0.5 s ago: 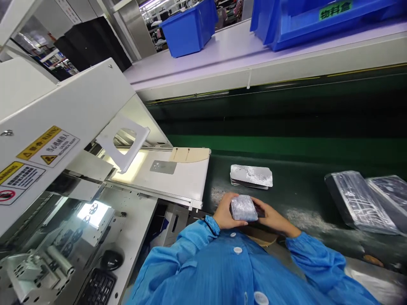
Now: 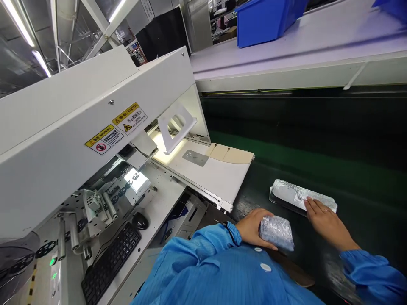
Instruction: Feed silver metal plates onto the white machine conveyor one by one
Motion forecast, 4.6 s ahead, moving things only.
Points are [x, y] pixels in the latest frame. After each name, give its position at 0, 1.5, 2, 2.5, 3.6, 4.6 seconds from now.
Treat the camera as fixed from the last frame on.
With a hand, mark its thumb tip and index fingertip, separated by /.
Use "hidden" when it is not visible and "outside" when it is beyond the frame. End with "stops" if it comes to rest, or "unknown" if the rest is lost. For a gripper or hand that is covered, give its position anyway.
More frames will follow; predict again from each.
plastic-wrapped bundle of metal plates: [277, 232] hidden hidden [251, 219] [273, 219] [322, 253]
silver metal plate: [302, 197] [226, 172] [225, 168] [223, 166] [201, 159] [201, 159]
right hand: [310, 211]/[300, 204] [224, 192]/[223, 180] [222, 188]/[222, 177] [221, 186]/[220, 175] [278, 231]/[275, 219] [331, 269]/[322, 240]

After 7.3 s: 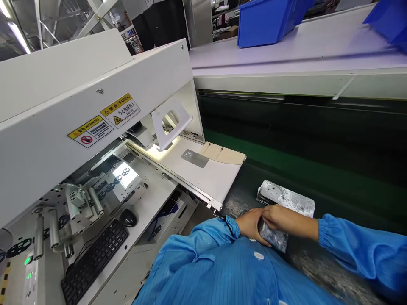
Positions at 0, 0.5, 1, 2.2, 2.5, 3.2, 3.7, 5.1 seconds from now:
plastic-wrapped bundle of metal plates: [273, 235] [263, 221] [270, 230] [264, 232] [263, 232] [256, 231] [253, 230] [263, 230]
silver metal plate: [287, 198] [287, 198] [287, 198] [282, 196] [264, 178] [220, 173] [220, 170] [217, 168]
left hand: [273, 255]/[273, 217] [266, 242]/[255, 208] [275, 254]/[270, 214] [265, 256]/[261, 220] [264, 256]/[261, 220] [258, 248]/[256, 221] [254, 251]/[253, 220] [261, 228]/[258, 216]
right hand: [263, 219]/[270, 226] [288, 207]/[285, 213] [285, 226]/[277, 216] [290, 206]/[285, 203] [276, 188]/[267, 181] [217, 190]/[215, 180] [212, 187]/[213, 176] [276, 225]/[272, 228]

